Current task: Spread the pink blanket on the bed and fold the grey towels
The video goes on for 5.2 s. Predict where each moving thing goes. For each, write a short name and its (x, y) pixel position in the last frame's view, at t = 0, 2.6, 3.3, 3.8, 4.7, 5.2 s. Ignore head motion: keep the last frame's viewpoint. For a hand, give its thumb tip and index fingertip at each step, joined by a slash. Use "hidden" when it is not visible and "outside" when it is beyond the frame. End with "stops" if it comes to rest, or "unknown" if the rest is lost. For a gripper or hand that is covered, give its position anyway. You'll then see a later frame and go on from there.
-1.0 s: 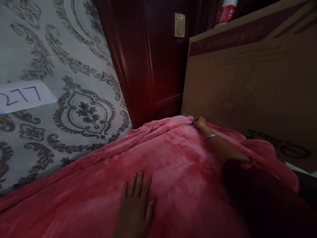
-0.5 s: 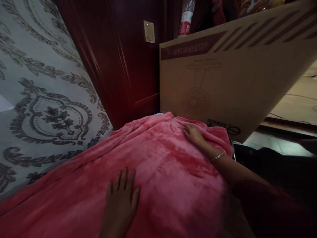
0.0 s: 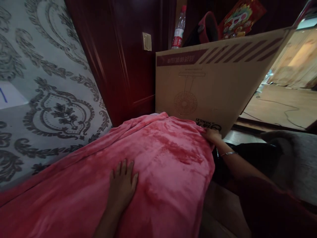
left hand: (133, 174)/(132, 163) (133, 174)/(132, 163) (133, 173)/(132, 162) (133, 175)/(132, 164) (133, 179)/(133, 165) (135, 180)/(134, 166)
right hand: (202, 132)/(204, 132) (177, 150)/(173, 143) (200, 141)/(201, 127) (175, 126)/(175, 122) (161, 110)/(162, 110) unknown

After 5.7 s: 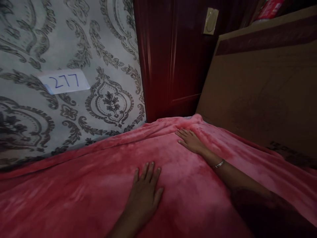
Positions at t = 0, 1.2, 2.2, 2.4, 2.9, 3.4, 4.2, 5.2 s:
left hand: (160, 187)/(161, 169) outside outside outside outside outside/(84, 221) unknown
right hand: (178, 141)/(175, 134) (192, 171)/(194, 159) (123, 204)/(128, 184) outside (146, 191)/(146, 174) (144, 197)/(142, 177) (132, 214)/(130, 191) (120, 214)/(120, 191)

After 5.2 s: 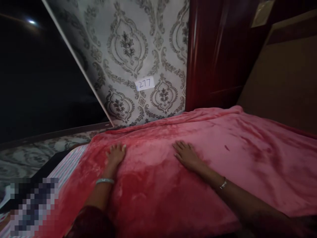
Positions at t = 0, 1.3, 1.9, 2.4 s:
left hand: (126, 146)/(121, 143) (153, 147)/(151, 140) (154, 146)/(153, 141) (180, 154)/(179, 145)
right hand: (174, 154)/(171, 145) (189, 155)/(186, 144) (251, 156)/(250, 146) (195, 157)/(190, 148)

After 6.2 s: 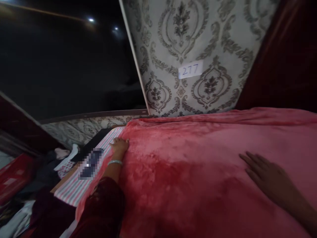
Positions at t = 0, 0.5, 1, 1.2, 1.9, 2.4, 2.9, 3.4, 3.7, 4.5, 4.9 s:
left hand: (129, 138)/(126, 138) (219, 156)/(219, 145) (175, 138)/(169, 132) (175, 137)/(169, 132) (175, 135)/(168, 130) (172, 138)/(169, 132) (172, 135)/(168, 130) (175, 136)/(169, 130) (215, 155)/(214, 144) (156, 148)/(153, 141) (136, 163)/(132, 153)
right hand: (247, 169)/(239, 155) (245, 165)/(237, 153) (244, 160)/(237, 149) (222, 149)/(218, 138) outside (276, 136)/(271, 128) outside (251, 159)/(245, 146) (226, 162)/(220, 148) (228, 163)/(222, 150) (229, 164)/(222, 151)

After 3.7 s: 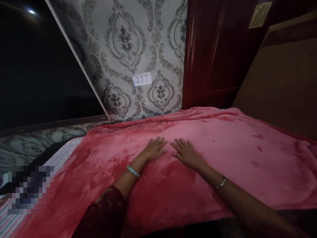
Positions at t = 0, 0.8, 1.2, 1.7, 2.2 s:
left hand: (165, 149)/(166, 141) (118, 154)/(116, 148) (95, 175)/(92, 165) (102, 193)/(102, 177) (83, 212)/(80, 198)
right hand: (173, 153)/(170, 143) (175, 154)/(172, 145) (175, 154)/(173, 145) (164, 166)/(161, 154) (209, 192)/(203, 173)

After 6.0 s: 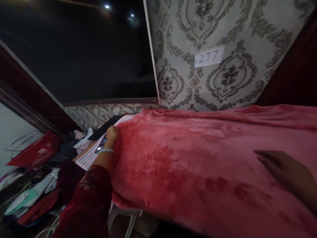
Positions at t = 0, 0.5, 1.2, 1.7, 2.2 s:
pink fleece blanket: (233, 162) (237, 166) (233, 164) (235, 166) (241, 170)
right hand: (261, 154)/(256, 153) (233, 150)/(231, 141) (190, 141)/(190, 143) (205, 141)/(201, 136) (278, 150)/(279, 138)

